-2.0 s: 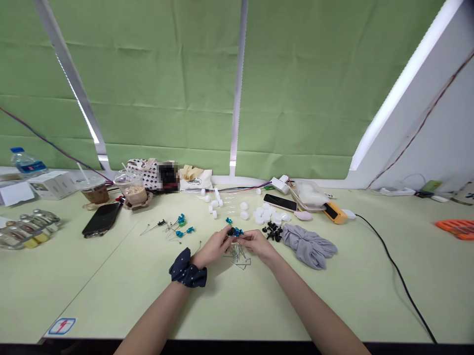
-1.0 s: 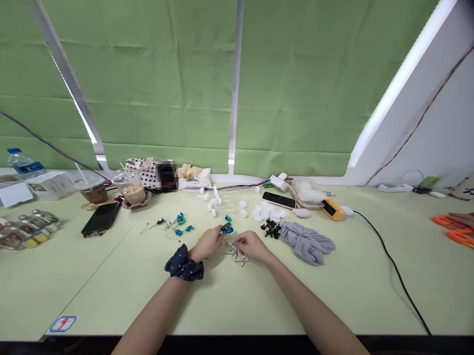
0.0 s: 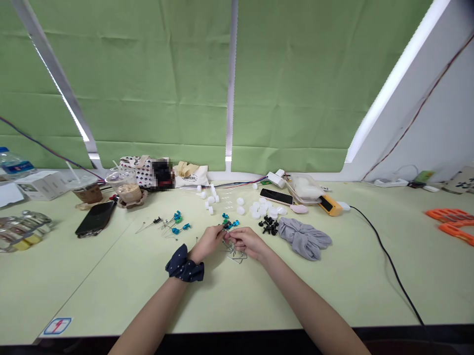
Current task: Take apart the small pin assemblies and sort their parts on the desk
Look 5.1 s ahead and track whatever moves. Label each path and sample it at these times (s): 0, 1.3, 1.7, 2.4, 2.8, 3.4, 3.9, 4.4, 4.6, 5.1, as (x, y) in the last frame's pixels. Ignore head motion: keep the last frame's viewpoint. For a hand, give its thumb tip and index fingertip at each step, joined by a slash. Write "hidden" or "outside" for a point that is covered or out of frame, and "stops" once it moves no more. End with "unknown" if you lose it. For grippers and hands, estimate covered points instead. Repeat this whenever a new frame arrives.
black-headed pin assembly: (224, 232) (228, 232) (229, 231) (229, 230) (230, 231) (230, 232) (229, 232) (216, 222) (218, 222) (223, 223)
left hand: (227, 231)/(225, 239) (228, 233)/(229, 241) (228, 232)/(228, 240) (227, 232)/(229, 239) (228, 233)/(230, 240) (228, 233)/(229, 241) (227, 233)/(229, 240) (216, 227)/(220, 224) (217, 227)/(222, 224) (223, 228)/(225, 231)

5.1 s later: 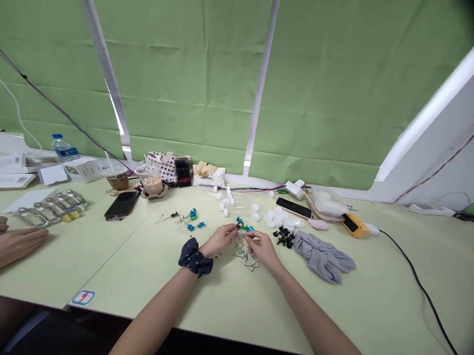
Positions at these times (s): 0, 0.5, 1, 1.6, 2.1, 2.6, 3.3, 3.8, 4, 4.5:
black-headed pin assembly: (239, 226) (241, 225) (242, 226) (245, 235) (244, 228) (247, 232) (248, 237) (247, 235) (248, 235) (245, 229)
left hand: (239, 231)/(239, 234) (237, 232)/(237, 229) (237, 232)/(234, 232) (243, 238)/(240, 237) (245, 232)/(241, 233) (247, 235)/(242, 236) (247, 239)/(244, 240) (245, 236)/(242, 237) (246, 237)/(242, 238) (242, 232)/(240, 234)
right hand: (244, 237)/(244, 238) (245, 236)/(244, 237) (245, 237)/(242, 238) (244, 243)/(244, 247) (247, 236)/(244, 240) (244, 240)/(252, 242) (245, 244)/(251, 246) (245, 242)/(244, 242) stops

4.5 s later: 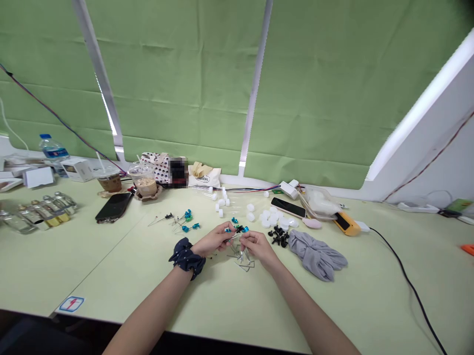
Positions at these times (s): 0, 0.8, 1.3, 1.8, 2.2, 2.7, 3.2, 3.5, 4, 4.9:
black-headed pin assembly: (239, 229) (194, 197) stops
bunch of teal and green pin assemblies: (187, 216) (187, 216) (187, 216) (187, 216) (187, 216) (187, 216) (186, 215) (185, 210) (177, 201) (179, 196)
left hand: (237, 232)/(234, 234) (213, 235)/(218, 233) (179, 233)/(188, 221) (186, 230)/(189, 224) (188, 233)/(188, 228) (190, 233)/(185, 214) (184, 223)/(182, 222) (185, 218)/(182, 217) (181, 206)/(178, 204) (188, 195)/(189, 197)
right hand: (239, 239)/(241, 242) (238, 250)/(243, 255) (239, 249)/(244, 254) (238, 249)/(243, 254) (239, 249)/(242, 254) (239, 250)/(242, 254) (239, 249)/(242, 254) (239, 247)/(243, 252) (239, 247)/(243, 252) (240, 240)/(243, 246)

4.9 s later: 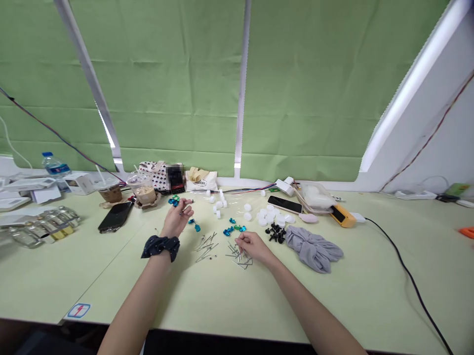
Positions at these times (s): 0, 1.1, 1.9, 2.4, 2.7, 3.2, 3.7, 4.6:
bunch of teal and green pin assemblies: (175, 201) (231, 226) (225, 226) (228, 227) (229, 228) (229, 229) (232, 229) (235, 230)
left hand: (184, 199)/(185, 201) (234, 233)/(237, 239) (232, 231)/(232, 230) (235, 233)/(236, 228) (238, 234)/(237, 231) (238, 235)/(238, 234) (237, 234)/(239, 234) (238, 237)/(238, 237)
right hand: (236, 239)/(239, 245) (249, 223)/(245, 226) (239, 234)/(238, 235) (238, 234)/(236, 236) (238, 234)/(236, 235) (238, 237)/(235, 236) (238, 236)/(237, 236) (239, 239)/(241, 241)

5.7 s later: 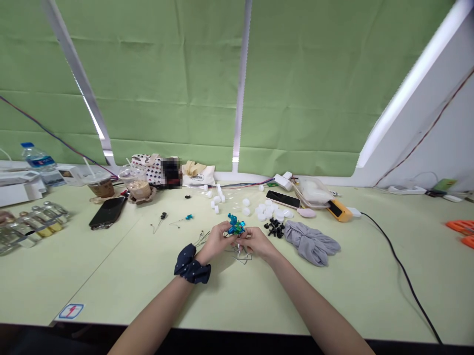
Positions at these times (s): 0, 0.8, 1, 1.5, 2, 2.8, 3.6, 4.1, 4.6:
bunch of teal and green pin assemblies: (236, 228) (235, 226) (235, 227) (220, 220) (227, 223) (232, 226) (234, 226) stops
left hand: (238, 236)/(242, 235) (237, 235)/(240, 234) (238, 236)/(241, 234) (227, 225)/(226, 225) (233, 230)/(234, 225) (238, 233)/(236, 236) (238, 233)/(235, 236) (239, 234)/(234, 240) (239, 235)/(235, 241)

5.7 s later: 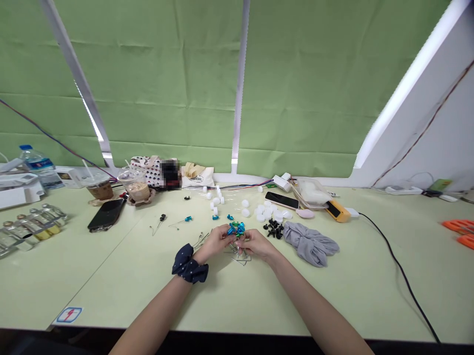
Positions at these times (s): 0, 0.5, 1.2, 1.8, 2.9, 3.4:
bunch of teal and green pin assemblies: (236, 229) (235, 228) (235, 229) (221, 224) (228, 227) (229, 228)
left hand: (239, 237)/(237, 242) (237, 236)/(234, 241) (238, 236)/(235, 240) (227, 226)/(223, 232) (233, 232)/(231, 231) (236, 232)/(233, 232)

